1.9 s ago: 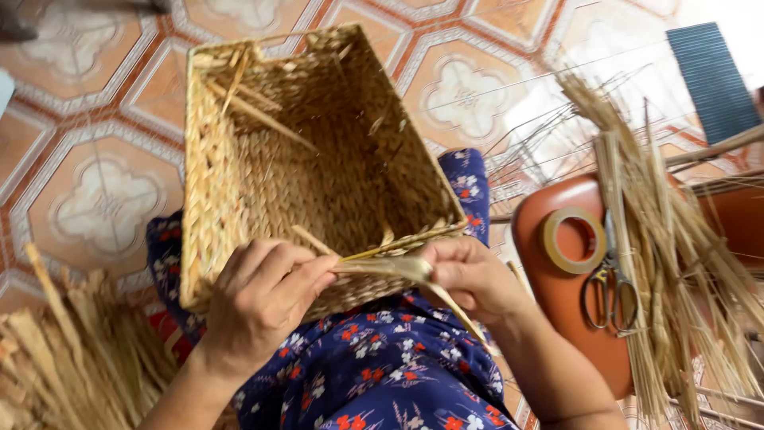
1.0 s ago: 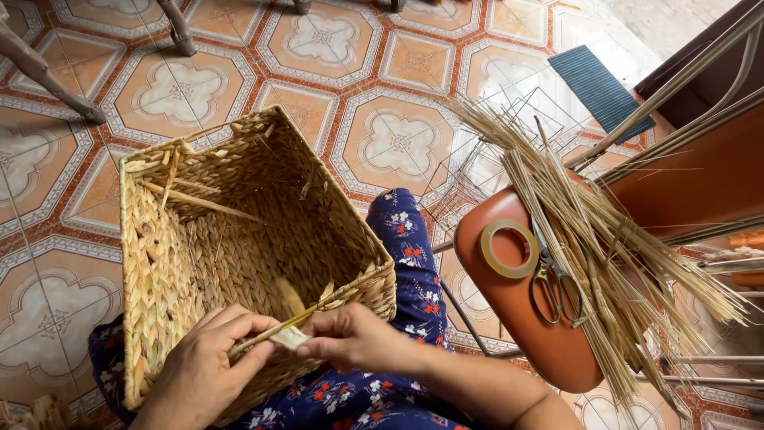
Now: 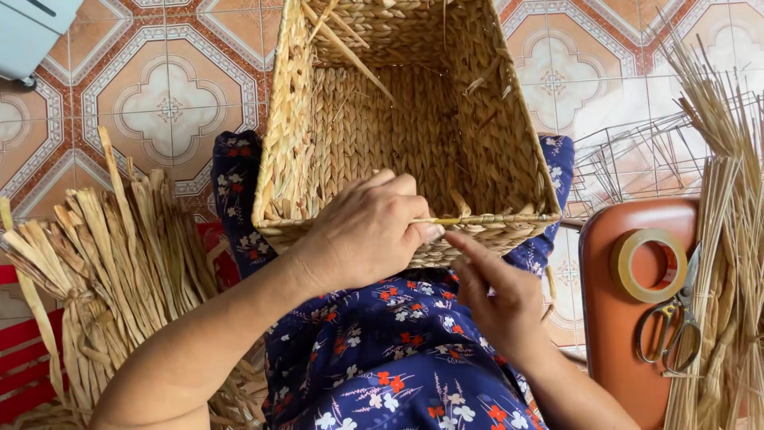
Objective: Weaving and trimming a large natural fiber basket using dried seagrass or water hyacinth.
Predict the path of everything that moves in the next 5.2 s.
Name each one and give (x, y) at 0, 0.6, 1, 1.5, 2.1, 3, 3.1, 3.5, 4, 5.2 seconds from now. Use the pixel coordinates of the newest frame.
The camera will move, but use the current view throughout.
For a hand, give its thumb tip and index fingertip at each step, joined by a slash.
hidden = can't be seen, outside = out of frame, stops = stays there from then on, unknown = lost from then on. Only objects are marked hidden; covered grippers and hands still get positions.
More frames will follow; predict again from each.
flat dried fiber strand: (430, 231) (442, 250) (481, 188) (457, 209) (431, 232) (492, 171) (481, 176) (452, 189) stops
left hand: (433, 225)/(415, 226) (416, 227)/(424, 216) (421, 216)/(453, 202) (430, 208)/(430, 205) (426, 220)/(450, 201) (458, 204)/(442, 205) (456, 203)/(442, 208) (451, 221)/(431, 204) (449, 224)/(430, 199) (449, 217)/(437, 183)
right hand: (457, 266)/(455, 233) (451, 281)/(459, 271) (524, 210)/(481, 192) (464, 263)/(454, 239) (428, 248)/(443, 240) (529, 187)/(532, 156) (492, 183)/(471, 151) (470, 175)/(460, 157) (468, 172)/(457, 170) (458, 199)/(442, 186)

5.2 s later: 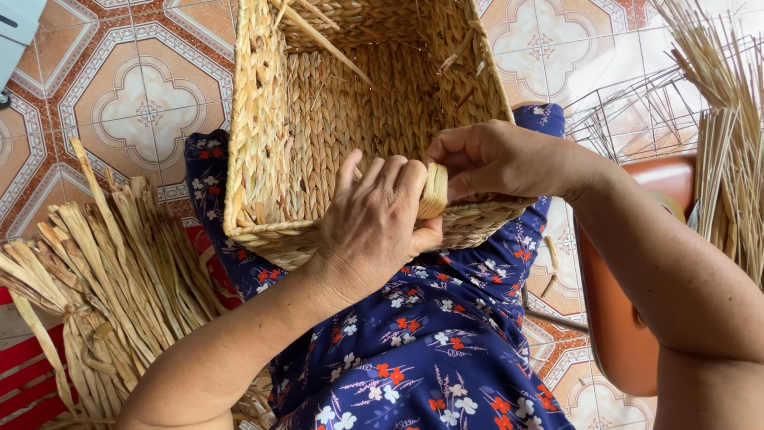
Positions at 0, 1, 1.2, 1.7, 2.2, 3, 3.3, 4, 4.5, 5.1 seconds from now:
flat dried fiber strand: (434, 189) (429, 189) (431, 199) (453, 268) (476, 268) (455, 184) (453, 182) (454, 239) (451, 242) (450, 249)
left hand: (435, 213)/(418, 179) (422, 199)/(413, 206) (424, 202)/(404, 199) (418, 230)/(421, 209) (412, 229)/(426, 212) (410, 225)/(423, 203) (409, 222)/(423, 201) (402, 217)/(428, 202) (412, 209)/(430, 200) (454, 216)/(443, 204)
right hand: (442, 194)/(425, 180) (444, 226)/(446, 222) (441, 243)/(444, 244) (437, 258)/(432, 233) (456, 257)/(453, 239) (469, 168)/(470, 160) (466, 165)/(468, 158) (490, 244)/(473, 234) (479, 246)/(458, 233) (473, 241)/(464, 234)

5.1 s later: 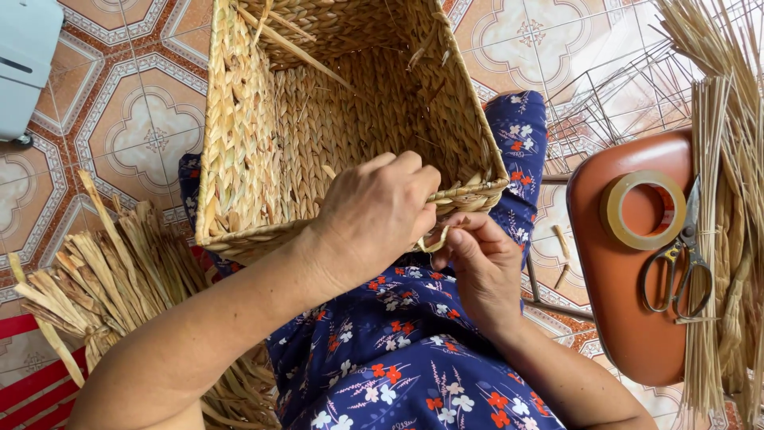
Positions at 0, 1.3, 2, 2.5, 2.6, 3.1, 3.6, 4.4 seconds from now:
woven rectangular basket: (346, 117) (341, 120) (332, 125) (336, 129) (334, 129) (339, 130) (335, 131) (352, 123)
flat dried fiber strand: (433, 242) (420, 240) (406, 228) (416, 232) (416, 232) (417, 180) (421, 198) (413, 192)
left hand: (432, 208)/(420, 197) (427, 206)/(412, 196) (405, 195)/(419, 193) (410, 203)/(418, 198) (413, 201)/(416, 197) (404, 166)/(428, 152) (438, 187)/(442, 184) (390, 240)/(403, 183)
right hand: (457, 233)/(448, 227) (444, 224)/(456, 212) (421, 249)/(425, 208) (434, 238)/(440, 217) (437, 241)/(434, 217) (466, 222)/(469, 209) (440, 213)/(449, 197) (491, 203)/(511, 158)

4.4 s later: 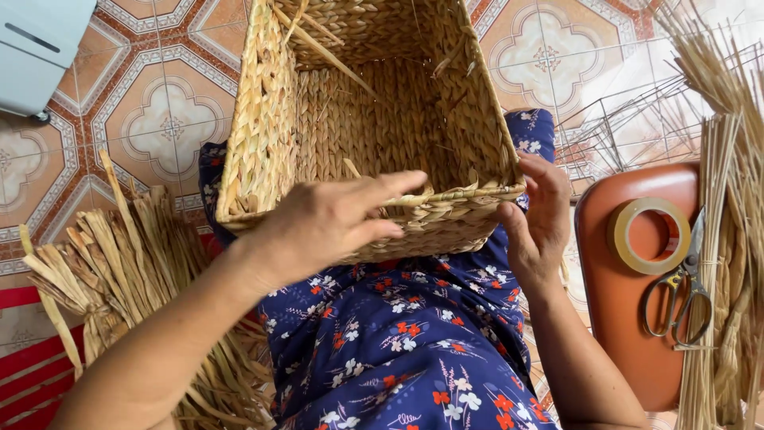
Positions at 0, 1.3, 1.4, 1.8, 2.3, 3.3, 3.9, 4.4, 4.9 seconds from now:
woven rectangular basket: (372, 119) (342, 150) (345, 153) (340, 162) (322, 151) (336, 125) (352, 146) (323, 132) (316, 138)
metal scissors: (683, 281) (744, 331) (717, 327) (466, 270) (415, 232) (389, 240) (520, 268) (526, 266) (520, 261)
left hand: (402, 234)/(418, 180) (267, 214)/(260, 202) (308, 241)/(296, 218) (293, 178)/(270, 169) (323, 238)/(297, 240) (305, 199)/(292, 206) (354, 190)/(343, 192) (497, 163)/(488, 174) (473, 160)/(461, 179)
right hand: (502, 204)/(523, 163) (751, 316)/(756, 305) (726, 313)/(735, 295) (479, 295)/(481, 257) (450, 251)/(430, 216) (426, 260)/(402, 222) (508, 248)/(521, 225) (518, 235)/(509, 241) (511, 237)/(505, 238)

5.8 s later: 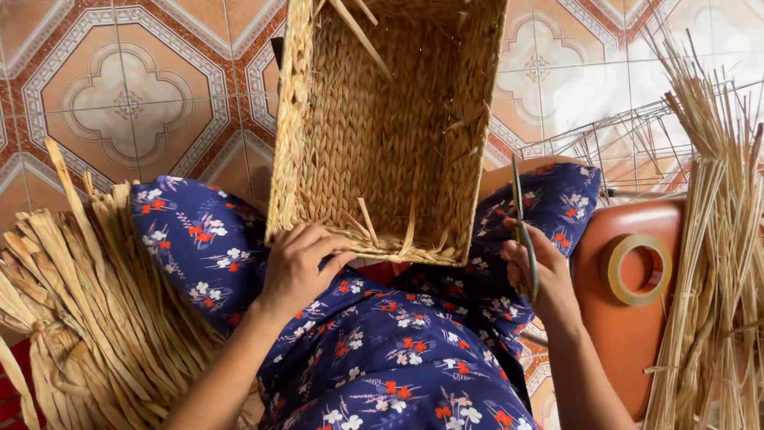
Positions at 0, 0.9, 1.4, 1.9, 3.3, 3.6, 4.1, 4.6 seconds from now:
woven rectangular basket: (384, 125) (385, 100) (372, 108) (367, 111) (366, 125) stops
metal scissors: (523, 233) (489, 170) (483, 132) (483, 125) (464, 219) (470, 231) (473, 215) (480, 223)
left hand: (353, 258)/(345, 248) (289, 157)/(264, 121) (281, 151)/(248, 123) (281, 149)/(246, 119) (444, 188)/(437, 183) (423, 143)/(416, 148) (439, 181)/(432, 181) (397, 161)/(399, 167)
right hand: (513, 244)/(508, 223) (484, 191)/(498, 162) (480, 158)/(492, 128) (473, 142)/(489, 117) (465, 251)/(471, 209) (476, 265)/(479, 225) (468, 253)/(483, 208) (480, 259)/(489, 217)

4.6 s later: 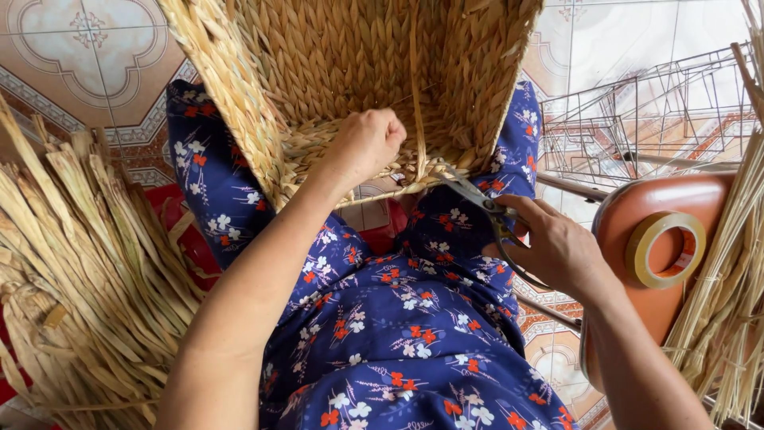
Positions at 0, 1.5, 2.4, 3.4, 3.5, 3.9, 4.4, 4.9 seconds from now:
metal scissors: (492, 208) (482, 196) (496, 191) (496, 192) (492, 194) (492, 198) (514, 192) (510, 195)
flat dried fiber strand: (418, 96) (401, 114) (429, 122) (420, 118) (427, 121) (407, 108) (453, 82) (445, 85)
left hand: (397, 126)/(400, 132) (405, 134)/(393, 137) (431, 149)/(417, 152) (426, 145)/(412, 146) (435, 150)/(418, 150) (415, 136)/(399, 139) (444, 133)/(441, 137) (447, 140)/(442, 134)
right hand: (489, 250)/(503, 200) (485, 236)/(490, 186) (503, 233)/(508, 183) (498, 234)/(508, 182) (498, 236)/(505, 182) (501, 240)/(504, 184) (514, 212)/(512, 182) (507, 214)/(507, 183)

